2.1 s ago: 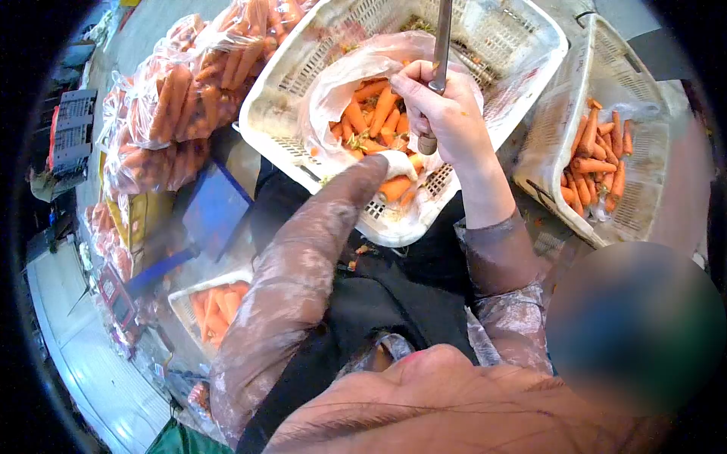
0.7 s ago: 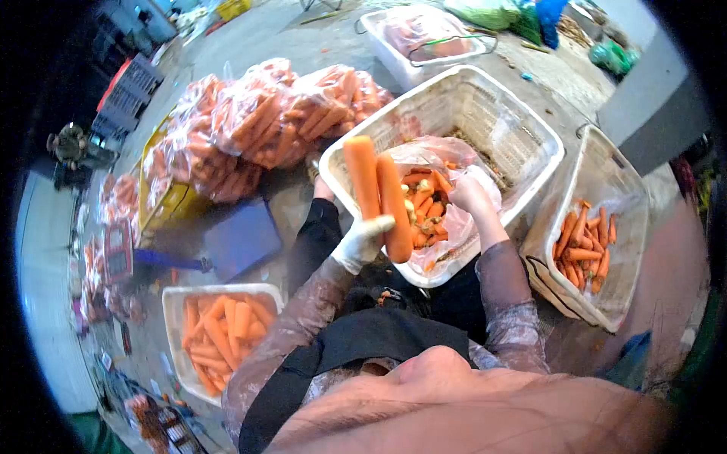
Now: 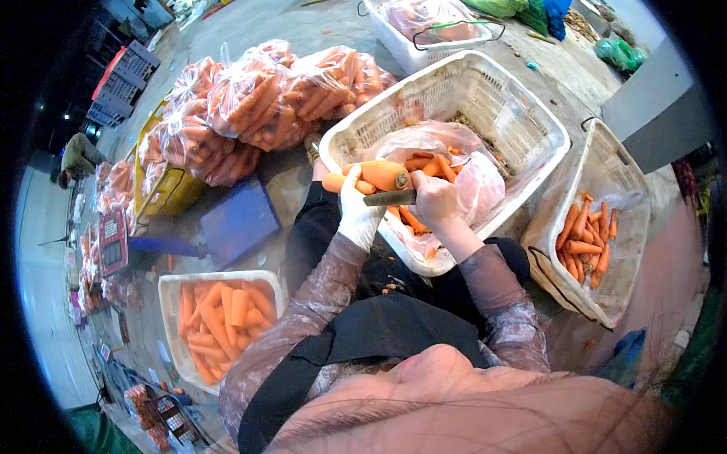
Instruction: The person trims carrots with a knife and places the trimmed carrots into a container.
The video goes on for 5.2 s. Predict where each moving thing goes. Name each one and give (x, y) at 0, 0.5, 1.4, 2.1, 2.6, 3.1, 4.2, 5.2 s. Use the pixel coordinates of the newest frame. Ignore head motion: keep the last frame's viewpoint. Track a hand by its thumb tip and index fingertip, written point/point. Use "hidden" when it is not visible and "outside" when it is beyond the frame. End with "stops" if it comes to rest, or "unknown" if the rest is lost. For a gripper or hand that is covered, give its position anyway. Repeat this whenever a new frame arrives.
knife with wooden handle: (404, 197) (446, 152) (445, 141) (450, 145) (433, 172) (419, 170) (395, 199) (443, 149)
pair of carrots: (370, 178) (359, 172) (368, 167) (387, 173) (385, 173) (386, 169) (355, 179) (290, 196)
left hand: (356, 165)/(377, 162) (347, 162)/(361, 155) (355, 156)/(370, 153) (411, 186)/(405, 169) (397, 195)/(398, 183) (397, 201)/(396, 200) (342, 169)/(364, 160) (299, 216)/(318, 190)
right hand: (405, 187)/(414, 185) (448, 166)/(452, 166) (442, 151)/(452, 152) (424, 166)/(427, 157) (436, 172)/(441, 172) (430, 179)/(431, 178) (401, 189)/(409, 188) (439, 159)/(450, 160)

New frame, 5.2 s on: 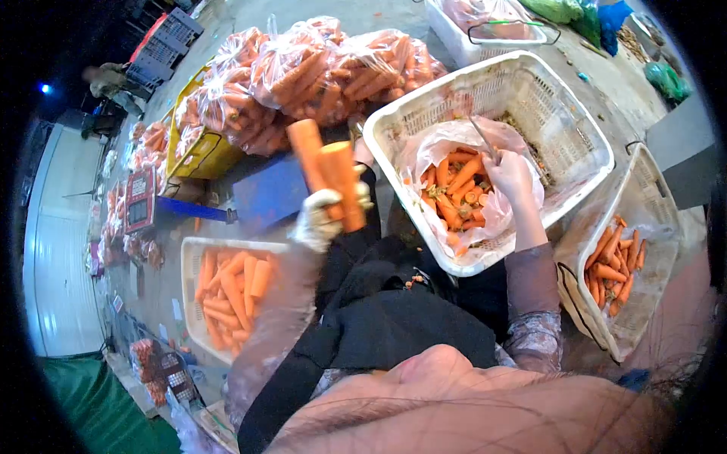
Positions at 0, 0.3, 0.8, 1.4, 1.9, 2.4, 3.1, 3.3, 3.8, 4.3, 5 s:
knife with wooden handle: (491, 149) (527, 158) (533, 156) (587, 209) (584, 212) (579, 209) (577, 197) (569, 183) (491, 155) (480, 181) (470, 196)
pair of carrots: (329, 175) (203, 266) hidden hidden hidden hidden hidden hidden hidden hidden hidden
pair of long carrots: hidden hidden hidden hidden hidden hidden (476, 177) (497, 155) (446, 147) (427, 143) (435, 153)
left hand: (337, 197)/(359, 172) (219, 282)/(216, 273) (423, 178)/(428, 179) (483, 115)/(486, 111) (506, 136)/(504, 135) (500, 135)/(502, 133) (471, 187)/(469, 189) (483, 166)/(503, 167) (445, 173)/(460, 149) (429, 165)/(440, 141) (434, 175)/(445, 156)
right hand: (485, 158)/(496, 161) (520, 165)/(527, 171) (526, 160)/(532, 167) (564, 199)/(567, 206) (561, 200)/(565, 205) (558, 198)/(560, 204) (557, 197)/(558, 202) (550, 187)/(549, 192) (466, 165)/(470, 149) (488, 183)/(490, 177) (484, 192)/(487, 190)

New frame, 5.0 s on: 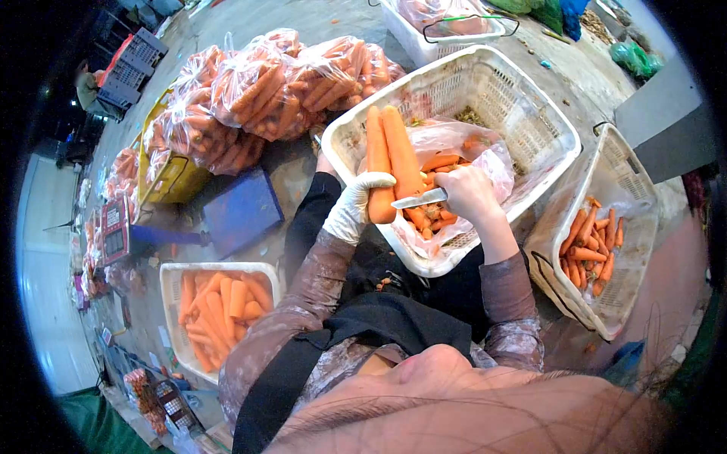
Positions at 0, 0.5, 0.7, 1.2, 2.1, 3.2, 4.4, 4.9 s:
knife with wooden handle: (429, 197) (422, 184) (468, 145) (451, 157) (473, 157) (464, 165) (462, 162) (471, 153)
pair of long carrots: (390, 159) (384, 164) (393, 168) (381, 150) (417, 185) (397, 179) (166, 276) hidden
left hand: (389, 181)/(400, 160) (393, 178)/(407, 160) (391, 177)/(415, 161) (399, 181)/(388, 150) (415, 213)/(427, 182) (401, 211)/(395, 169) (185, 279)/(186, 281) (260, 213)/(262, 204)
right hand: (443, 191)/(447, 189) (435, 178)/(442, 178) (443, 152)/(447, 157) (423, 167)/(428, 152) (454, 168)/(459, 164) (460, 161)/(460, 156) (459, 171)/(466, 170) (458, 163)/(464, 162)

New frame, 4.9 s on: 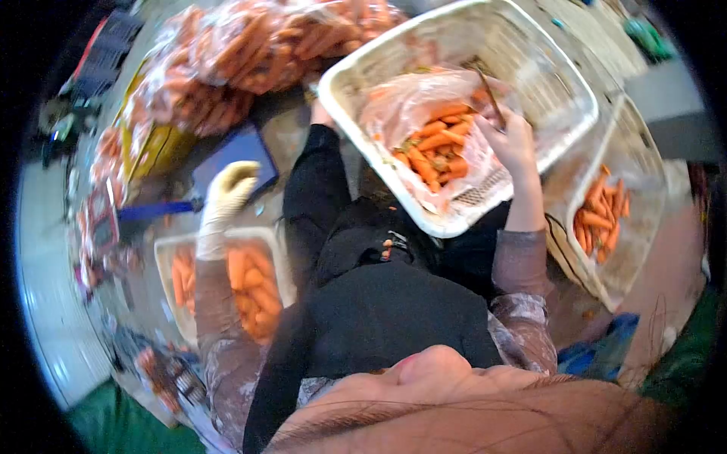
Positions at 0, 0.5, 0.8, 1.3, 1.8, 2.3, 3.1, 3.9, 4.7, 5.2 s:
knife with wooden handle: (495, 109) (537, 115) (542, 106) (535, 103) (547, 113) (484, 123) (480, 119) hidden (393, 169) (418, 164)
pair of thick carrots: hidden hidden (452, 140) (453, 121) (465, 159) (431, 122) (445, 140) (448, 177) (366, 199) (385, 207)
left hand: (254, 177)/(256, 167) (453, 142)/(455, 130) (444, 148)/(443, 139) (430, 153)/(437, 147) (460, 194)/(465, 164) (435, 162)/(432, 138) (424, 166)/(434, 144) (429, 210)/(437, 183) (352, 241)/(363, 214) (370, 252)/(389, 219)
right hand: (481, 119)/(487, 117) (524, 112)/(525, 117) (531, 108)/(531, 116) (515, 97)/(513, 92) (519, 114)/(515, 109) (481, 125)/(484, 122) (484, 124)/(487, 123) (484, 139)/(484, 136) (395, 161)/(400, 157) (418, 161)/(425, 158)

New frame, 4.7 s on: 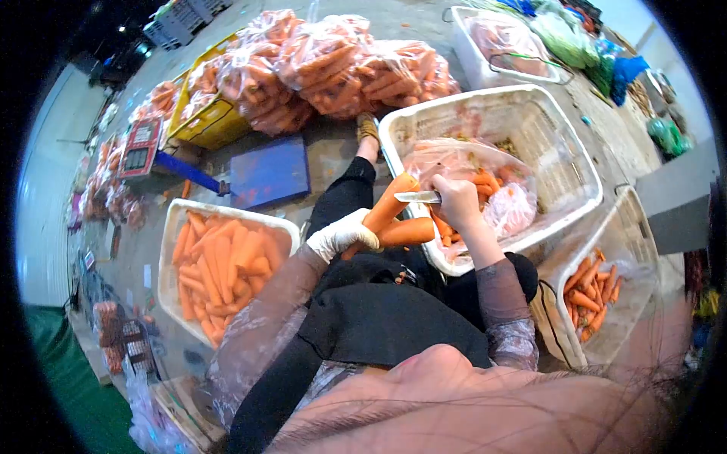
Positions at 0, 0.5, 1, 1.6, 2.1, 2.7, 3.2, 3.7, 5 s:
knife with wooden handle: (427, 197) (449, 198) hidden hidden (579, 186) (584, 205) (581, 201) (580, 197) (521, 172)
pair of thick carrots: (398, 217) (415, 223) (369, 212) (213, 239) hidden hidden hidden hidden hidden
left hand: (376, 247)/(390, 231) (393, 254)/(413, 236) (358, 245)/(367, 228) (215, 225)/(212, 218) (454, 193)/(456, 190) (468, 164)/(466, 160) (472, 188)/(468, 173) (475, 189)/(473, 162) (459, 207)/(468, 174)
right hand: (430, 191)/(435, 189) (449, 195)/(455, 194) (478, 187)/(484, 188) (473, 188)/(482, 187) (557, 174)/(553, 180) (582, 201)/(575, 206) (579, 198)/(573, 204) (576, 193)/(569, 200) (512, 167)/(506, 168)

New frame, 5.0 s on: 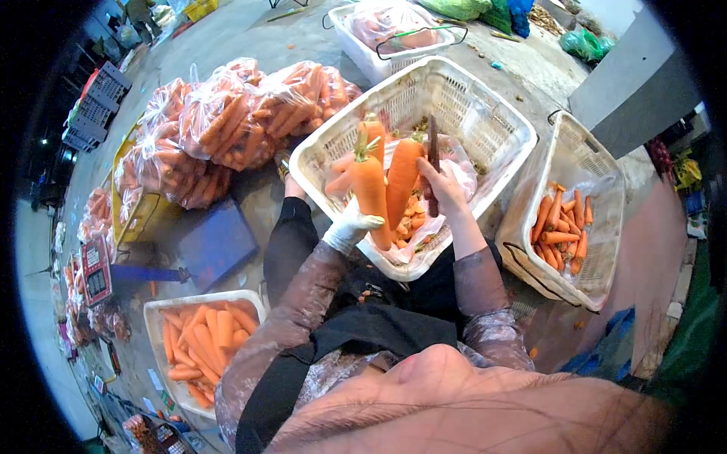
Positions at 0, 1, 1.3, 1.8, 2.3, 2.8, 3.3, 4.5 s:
knife with wooden handle: (433, 159) (414, 198) (409, 208) (444, 183) (420, 203) (413, 201) hidden (419, 175)
bunch of three carrots: (383, 182) (365, 230) (403, 238) (392, 245) (386, 218) (366, 194) (365, 201) (256, 241)
left hand: (381, 223)/(383, 182) (363, 257)/(359, 227) (392, 267)/(394, 236) (388, 281)/(391, 243) (386, 259)/(379, 220) (380, 237)/(362, 203) (370, 242)/(353, 211) (262, 262)/(266, 238)
right hand: (421, 160)/(418, 161) (395, 194)/(396, 185) (409, 209)/(414, 202) (446, 189)/(448, 186) (420, 204)/(421, 196) (411, 200)/(417, 199) (408, 212)/(404, 198) (408, 187)/(412, 188)

